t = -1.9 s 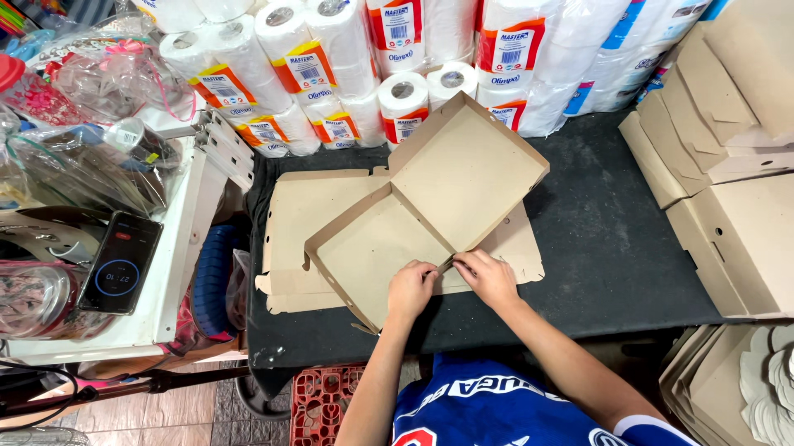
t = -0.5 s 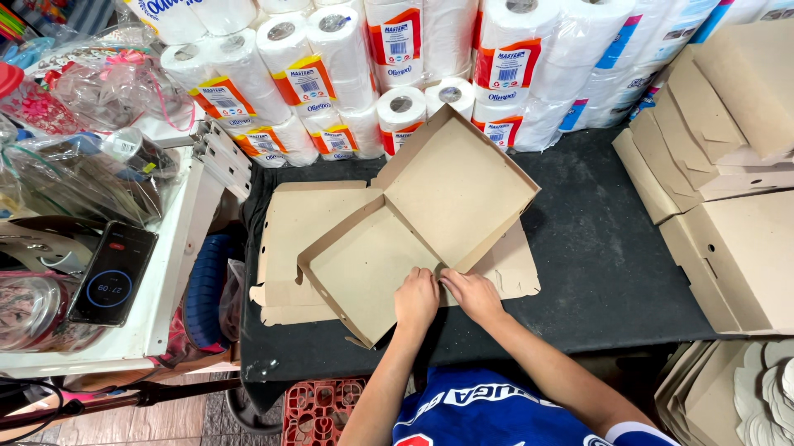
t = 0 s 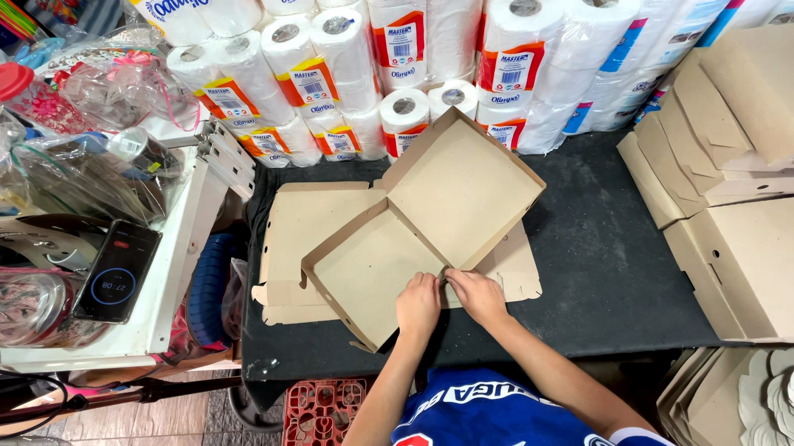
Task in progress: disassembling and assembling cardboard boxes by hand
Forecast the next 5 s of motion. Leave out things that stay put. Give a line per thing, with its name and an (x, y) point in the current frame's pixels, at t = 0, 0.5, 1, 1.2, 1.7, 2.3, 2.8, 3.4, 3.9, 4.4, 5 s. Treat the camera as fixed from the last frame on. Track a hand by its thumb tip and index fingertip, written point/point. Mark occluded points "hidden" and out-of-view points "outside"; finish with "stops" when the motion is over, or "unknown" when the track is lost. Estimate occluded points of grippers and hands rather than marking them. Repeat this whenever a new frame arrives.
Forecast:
brown cardboard pizza box: (421, 232) (419, 234) (428, 231) (434, 232) (441, 238) (445, 241) (445, 245) (419, 234) (419, 231) (439, 238) (452, 241)
left hand: (437, 281)/(434, 289) (437, 279)/(432, 285) (439, 282)/(436, 291) (453, 293)/(442, 296) (393, 249)/(387, 244) (394, 222)/(400, 219) (392, 221)/(399, 219) (341, 254)/(353, 233) (360, 287)/(368, 267) (408, 298)/(413, 299) (449, 305)/(452, 307)
right hand: (450, 280)/(445, 274) (451, 281)/(444, 275) (468, 275)/(465, 270) (475, 278)/(469, 272) (471, 293)/(473, 291) (472, 297)/(474, 297) (475, 299)/(478, 299) (478, 265)/(477, 260) (492, 218)/(475, 210) (497, 192)/(481, 191) (483, 185)/(468, 191)

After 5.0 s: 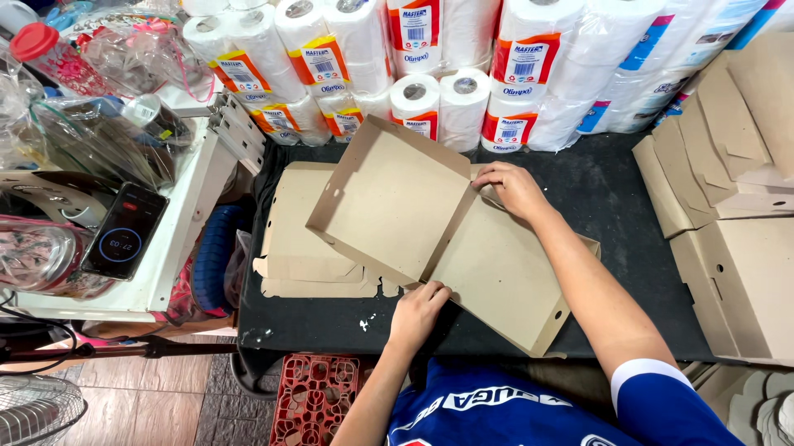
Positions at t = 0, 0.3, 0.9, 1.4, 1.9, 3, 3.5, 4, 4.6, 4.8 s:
left hand: (443, 294)/(446, 297) (452, 293)/(451, 297) (463, 274)/(459, 274) (448, 279)/(449, 275) (451, 280)/(456, 277) (461, 277)/(458, 277) (455, 280)/(459, 274) (447, 277)/(455, 272) stops
right hand: (489, 178)/(473, 182) (481, 178)/(466, 181) (462, 258)/(454, 253) (467, 279)/(462, 269) (469, 280)/(467, 278) (470, 277)/(470, 280) (472, 274)/(474, 274) stops

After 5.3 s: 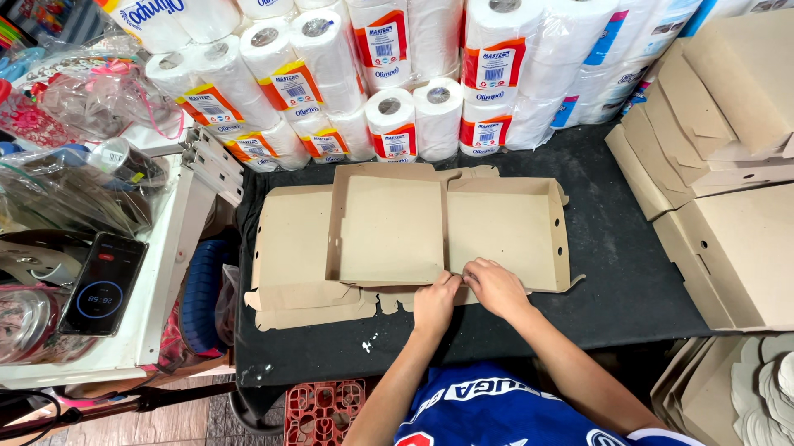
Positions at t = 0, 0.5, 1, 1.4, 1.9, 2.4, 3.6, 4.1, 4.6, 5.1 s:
brown cardboard pizza box: (445, 230) (439, 232) (437, 234) (436, 234) (434, 232) (438, 239) (453, 240) (459, 238) (461, 241) (460, 246)
left hand: (448, 287)/(456, 286) (433, 284)/(432, 286) (430, 292)/(434, 286) (406, 292)/(408, 285) (357, 312)/(358, 304) (345, 323)/(343, 317) (362, 320)/(363, 319) (373, 315)/(370, 318) (367, 317)/(365, 320) (357, 306)/(354, 306)
right hand: (467, 280)/(469, 282) (469, 280)/(466, 281) (461, 298)/(457, 280) (441, 283)/(437, 270) (381, 285)/(375, 277) (359, 286)/(347, 278) (374, 316)/(376, 315) (379, 314)/(380, 314) (380, 310)/(382, 310) (388, 334)/(384, 326)

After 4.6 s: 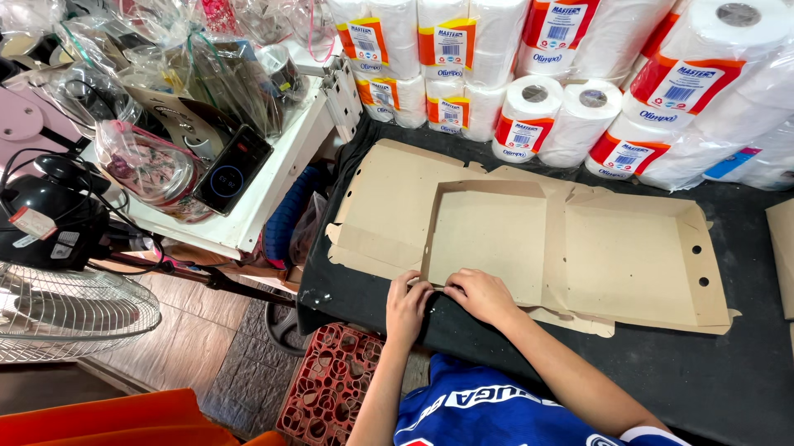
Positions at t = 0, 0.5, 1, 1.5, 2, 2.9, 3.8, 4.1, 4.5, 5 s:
left hand: (433, 289)/(429, 290) (428, 274)/(425, 274) (430, 219)/(429, 197) (434, 211)/(440, 208) (432, 208)/(437, 203) (439, 204)/(440, 204) (415, 213)/(410, 195) (416, 243)/(431, 237) (403, 262)/(434, 255) (416, 247)/(427, 238)
right hand: (448, 288)/(449, 288) (448, 312)/(445, 303) (458, 278)/(451, 272) (459, 202)/(453, 193) (455, 203)/(449, 202) (460, 205)/(448, 208) (468, 212)/(461, 191) (534, 224)/(529, 198) (651, 328)/(621, 298) (691, 344)/(693, 326)

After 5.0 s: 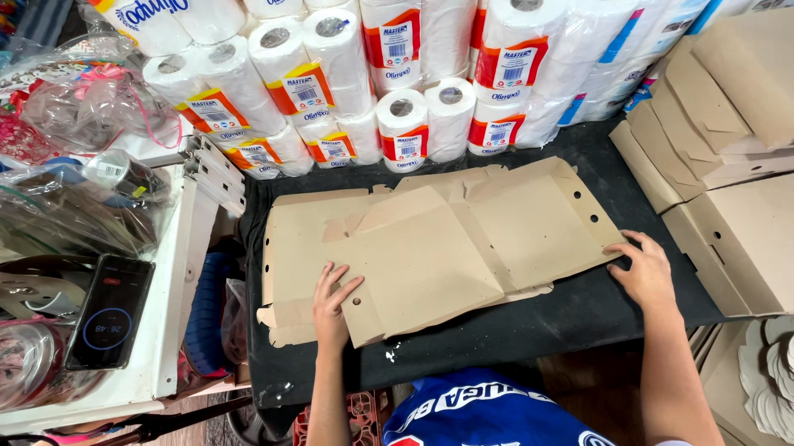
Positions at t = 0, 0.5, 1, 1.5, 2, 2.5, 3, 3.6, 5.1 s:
brown cardboard pizza box: (478, 245) (469, 252) (430, 253) (398, 251) (397, 250) (402, 252) (397, 257) (403, 258) (396, 255)
left hand: (357, 292)/(363, 280) (315, 289)/(321, 281) (258, 303)/(239, 321) (264, 261)/(247, 268) (276, 260)/(260, 270) (292, 266)/(271, 270) (387, 228)/(373, 198) (396, 229)/(392, 201) (340, 251)/(318, 236)
right hand: (612, 267)/(606, 252) (637, 247)/(638, 239) (639, 207)/(654, 196) (509, 167)/(517, 150) (490, 180)/(507, 162) (498, 216)/(517, 206) (515, 215)/(512, 211) (507, 225)/(523, 207) (518, 215)/(515, 205)

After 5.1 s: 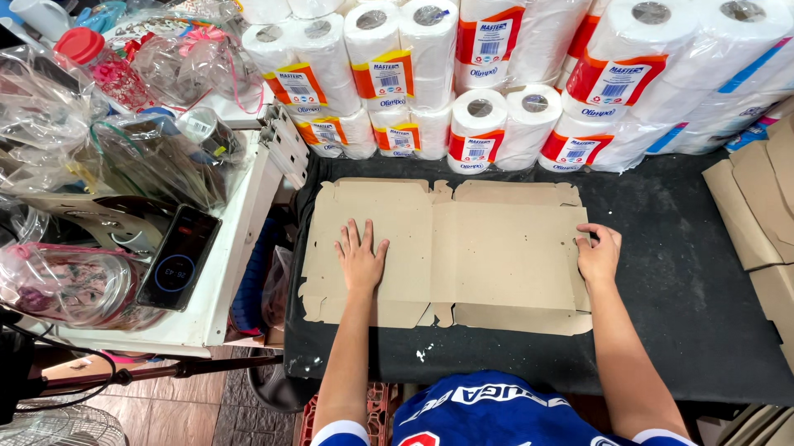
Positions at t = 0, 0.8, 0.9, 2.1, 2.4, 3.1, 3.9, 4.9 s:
left hand: (388, 239)/(370, 221) (358, 226)/(343, 210) (349, 227)/(333, 213) (342, 233)/(310, 234) (348, 240)/(311, 236) (350, 228)/(316, 224) (352, 227)/(329, 203) (367, 226)/(347, 217)
right hand: (580, 238)/(579, 227) (549, 246)/(562, 231) (540, 255)/(555, 235) (545, 253)/(571, 237) (546, 253)/(570, 239) (552, 255)/(575, 242) (560, 257)/(571, 242) (534, 265)/(543, 246)

